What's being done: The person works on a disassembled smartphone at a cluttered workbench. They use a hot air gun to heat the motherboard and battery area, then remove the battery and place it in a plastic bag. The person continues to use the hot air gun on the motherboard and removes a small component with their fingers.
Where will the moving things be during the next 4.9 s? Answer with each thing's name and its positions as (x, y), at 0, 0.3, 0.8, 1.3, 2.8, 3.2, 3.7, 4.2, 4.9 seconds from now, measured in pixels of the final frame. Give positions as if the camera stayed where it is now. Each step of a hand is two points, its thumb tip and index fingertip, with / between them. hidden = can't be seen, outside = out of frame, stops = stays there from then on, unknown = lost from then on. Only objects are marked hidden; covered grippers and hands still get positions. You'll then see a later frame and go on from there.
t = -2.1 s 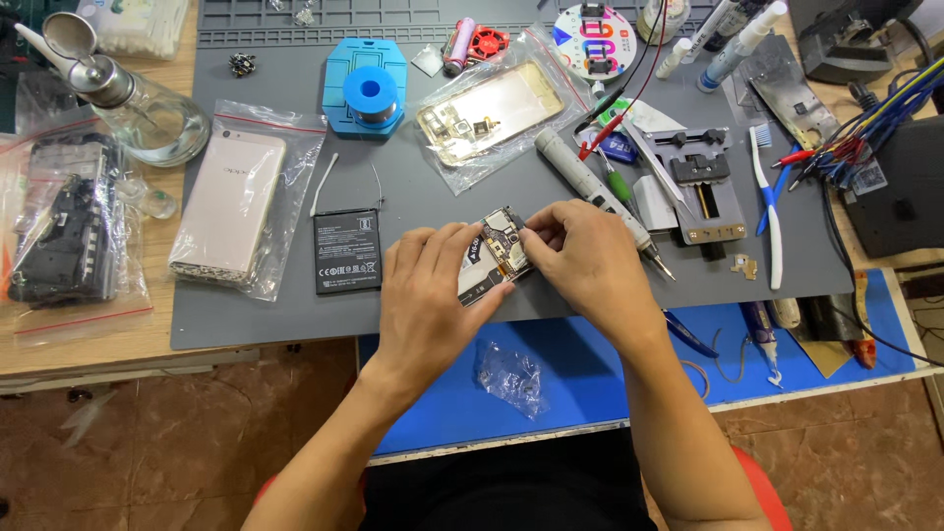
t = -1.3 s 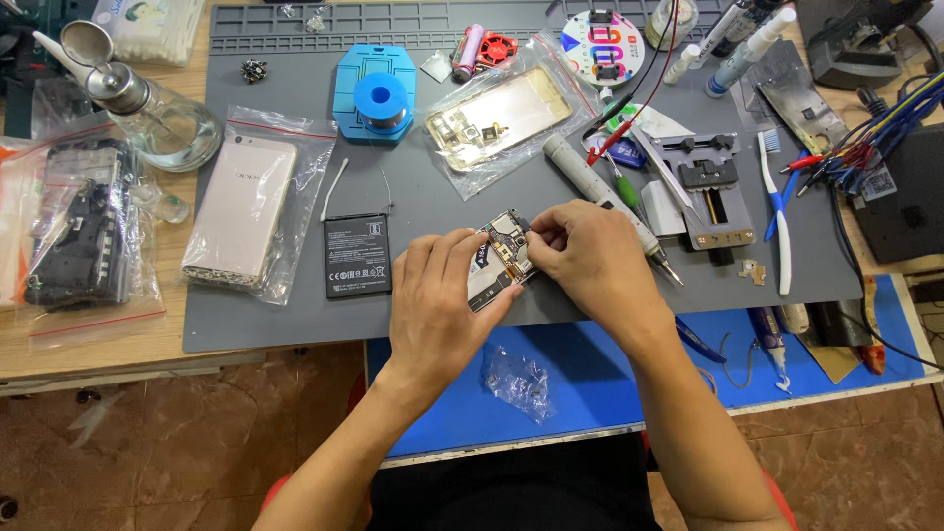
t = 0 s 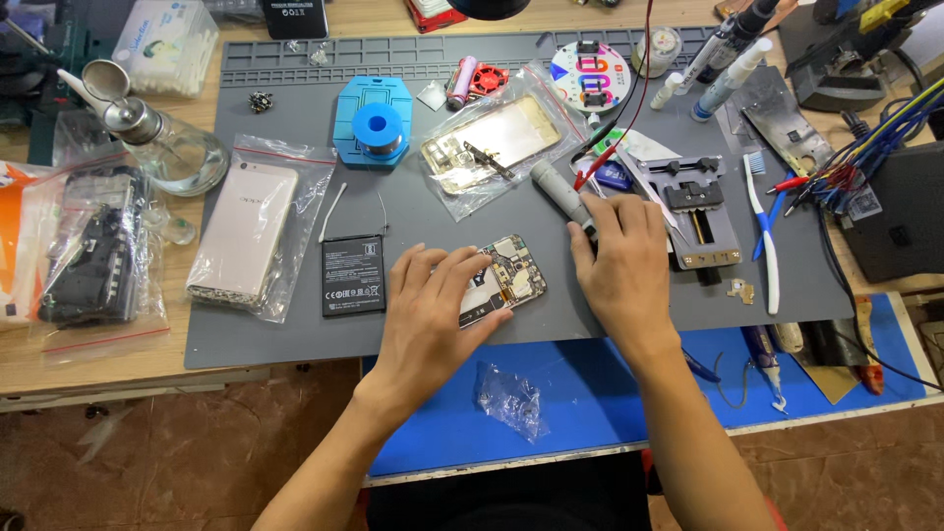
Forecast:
phone motherboard: (515, 270) (529, 283) (527, 284) (525, 283) (526, 283) stops
gray electric screwdriver: (581, 212) (583, 215) (622, 191) (585, 157) (589, 175) (595, 174) (629, 169) (667, 170) (668, 166)
left hand: (506, 311)/(487, 256) (507, 321)/(501, 261) (509, 318)/(513, 267) (510, 319)/(497, 265) (500, 321)/(498, 266) (504, 272)/(505, 242) (523, 254)/(513, 249) (528, 250)/(519, 246) (527, 235)/(513, 236)
right hand: (577, 223)/(586, 198) (576, 224)/(585, 199) (588, 223)/(632, 181) (548, 182)/(581, 117) (568, 211)/(548, 180) (574, 213)/(554, 179) (604, 202)/(582, 155) (627, 195)/(625, 148) (626, 191)/(625, 148)

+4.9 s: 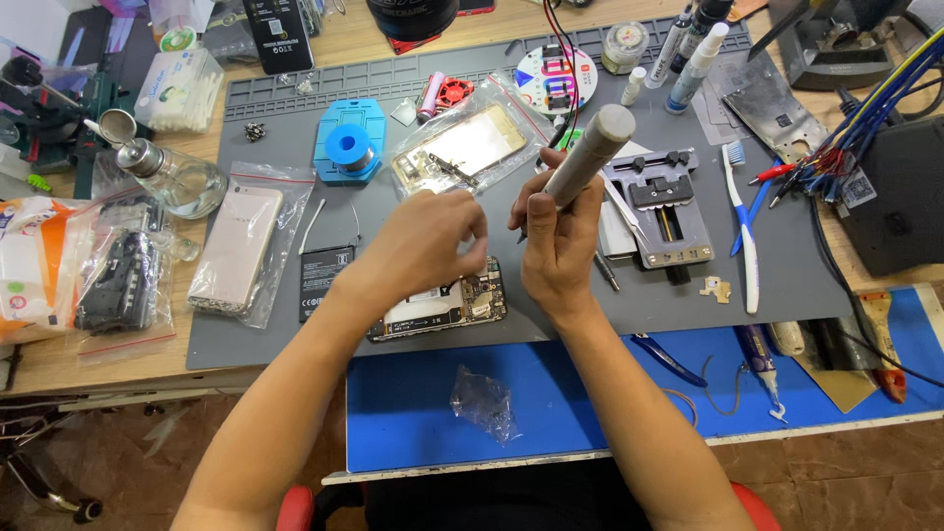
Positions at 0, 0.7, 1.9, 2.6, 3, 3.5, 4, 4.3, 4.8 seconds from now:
opened smartphone chassis: (437, 301) (437, 301) (426, 295) (417, 290) (417, 290) (420, 292) stops
phone motherboard: (482, 292) (482, 292) (476, 287) (460, 277) (459, 276) (461, 277) (461, 275) (463, 277) (475, 277)
gray electric screwdriver: (577, 168) (564, 166) (548, 187) (479, 225) (472, 230) (474, 230) (480, 227) (486, 224) (561, 181)
left hand: (484, 242)/(472, 243) (431, 232)/(443, 210) (454, 325)/(452, 305) (452, 312)/(443, 300) (451, 312)/(445, 300) (454, 316)/(448, 294) (455, 317)/(451, 290) (454, 314)/(460, 294) (456, 304)/(465, 304)
right hand: (544, 195)/(546, 153) (534, 194)/(537, 154) (534, 215)/(529, 166) (463, 266)/(456, 213) (456, 274)/(444, 232) (460, 275)/(445, 237) (467, 272)/(449, 234) (472, 267)/(455, 228) (565, 205)/(536, 164)

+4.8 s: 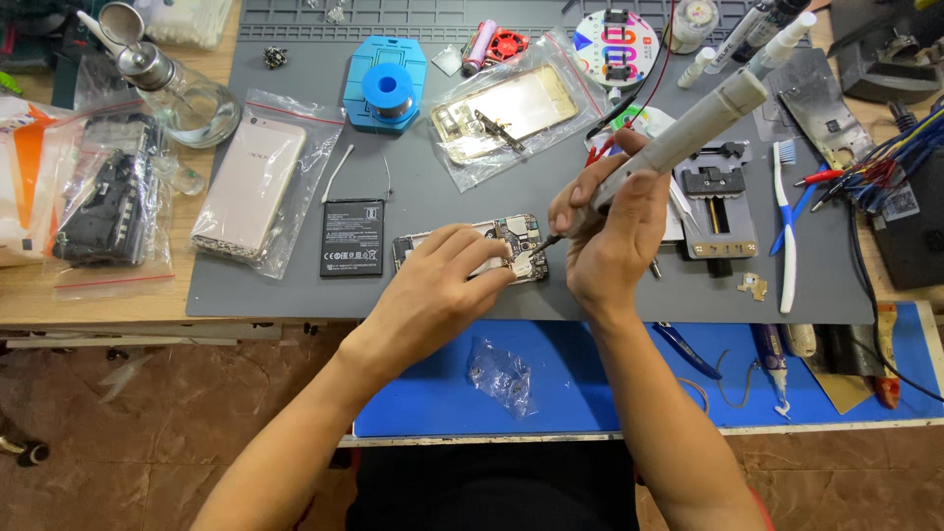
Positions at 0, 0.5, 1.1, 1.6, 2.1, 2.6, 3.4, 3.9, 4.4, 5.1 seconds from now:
opened smartphone chassis: (472, 254) (488, 253) (492, 254) (492, 260) (492, 260) (488, 255) (472, 254) stops
phone motherboard: (524, 248) (535, 249) (540, 250) (541, 251) (541, 251) (536, 252) (521, 246) (512, 231) stops
gray electric screwdriver: (658, 155) (726, 146) (701, 149) (698, 150) (671, 149) (623, 134) (616, 215) stops
left hand: (497, 274)/(510, 275) (510, 277)/(504, 280) (521, 275)/(510, 269) (512, 257)/(507, 249) (462, 132)/(468, 125) (515, 274)/(512, 206) (497, 284)/(477, 220) (496, 273)/(465, 212) stops
right hand: (654, 181)/(621, 134) (720, 159)/(694, 119) (688, 161)/(666, 128) (679, 163)/(656, 132) (644, 167)/(631, 137) (594, 173)/(602, 135) (548, 226)/(541, 216) (544, 228)/(537, 221) (549, 224)/(534, 228) (543, 229)/(536, 233)

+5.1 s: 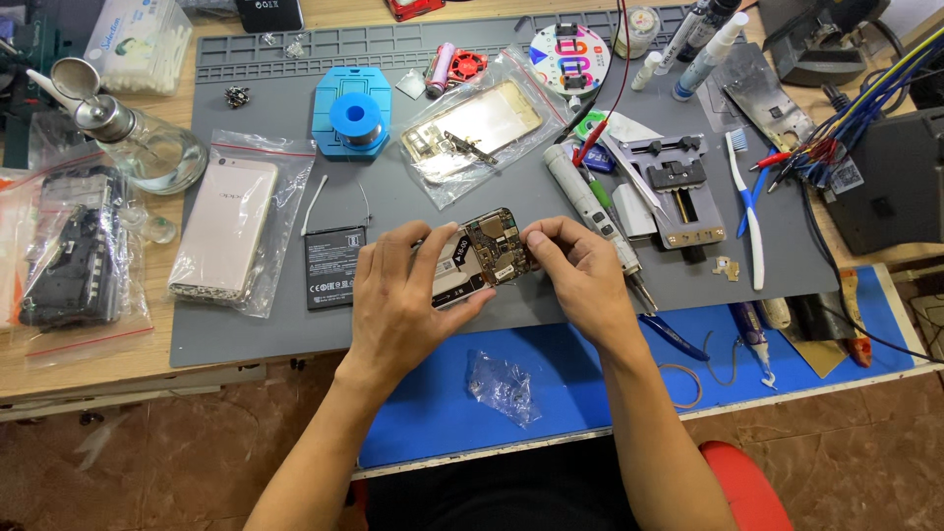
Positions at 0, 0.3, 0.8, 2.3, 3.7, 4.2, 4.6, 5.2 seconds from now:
opened smartphone chassis: (459, 264) (456, 265) (456, 269) (458, 240) (462, 252) (456, 262) (455, 263) (462, 284)
phone motherboard: (500, 246) (499, 248) (501, 254) (457, 186) (463, 201) (452, 210) (452, 211) (504, 252)
left hand: (485, 289)/(451, 230) (485, 290)/(453, 230) (485, 293)/(457, 236) (455, 253)/(443, 201) (452, 257)/(454, 217) (442, 240)/(458, 216) (442, 238)/(454, 205) (469, 249)/(488, 229)
right hand: (527, 237)/(520, 241) (519, 238)/(518, 246) (524, 241)/(523, 252) (505, 218)/(508, 173) (490, 241)/(487, 229) (481, 250)/(479, 238) (486, 243)/(485, 228) (581, 228)/(604, 209)

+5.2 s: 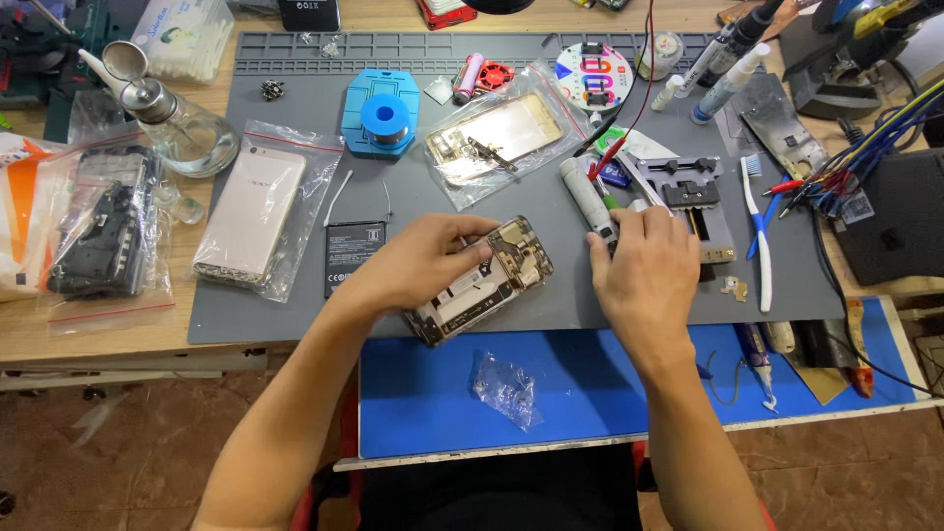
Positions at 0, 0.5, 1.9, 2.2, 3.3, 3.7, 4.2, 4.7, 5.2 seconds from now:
phone motherboard: (519, 252) (530, 275) (526, 275) (529, 275) (534, 275) (535, 276) (537, 276) (536, 272) (531, 263)
gray electric screwdriver: (599, 218) (603, 163) (536, 164) (546, 159) (708, 149) (599, 212) (622, 216) stops
left hand: (486, 248)/(504, 230) (499, 265)/(497, 249) (499, 266)/(496, 248) (498, 247)/(500, 244) (509, 250)/(500, 250) (478, 161)/(472, 163) (550, 313)/(556, 225) (554, 296)/(554, 224) (551, 281)/(548, 222)
right hand: (594, 235)/(619, 218) (607, 199)/(573, 168) (508, 204)/(504, 160) (516, 200)/(511, 156) (652, 176)/(663, 136) (585, 227)/(601, 185) (567, 238)/(559, 236) (565, 258)/(561, 269) (573, 250)/(560, 269)

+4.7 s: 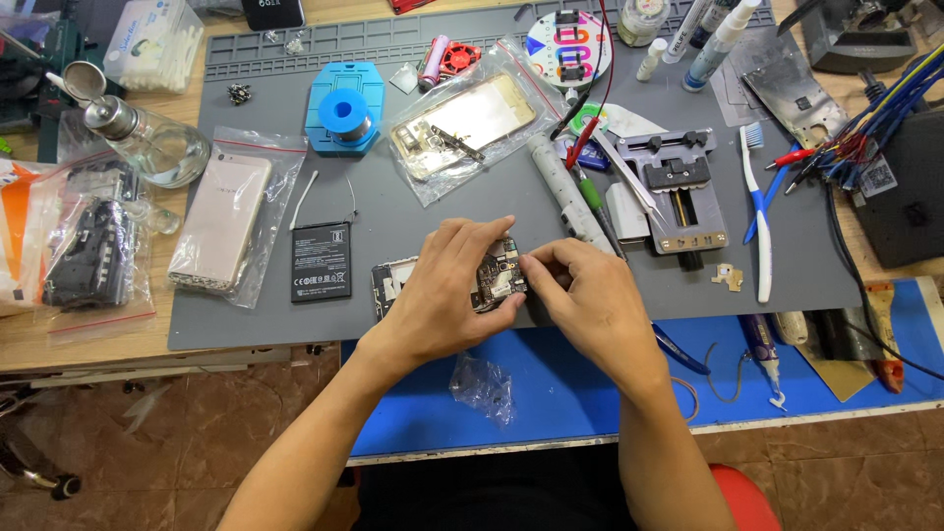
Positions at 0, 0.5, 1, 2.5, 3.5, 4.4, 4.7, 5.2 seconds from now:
phone motherboard: (500, 271) (493, 263) (480, 238) (429, 134) (428, 133) (421, 132) (431, 145) (433, 146)
left hand: (517, 296)/(513, 220) (509, 282)/(506, 219) (477, 248)/(482, 188) (387, 109)/(449, 87) (405, 113)/(440, 118) (394, 105)/(429, 109) (411, 123)/(433, 109) (414, 125)/(436, 114)
right hand: (523, 258)/(524, 268) (530, 249)/(522, 268) (534, 247)/(528, 267) (446, 161)/(458, 104) (436, 125)/(443, 126) (429, 124)/(430, 123) (437, 135)/(439, 132) (440, 136)/(440, 136)

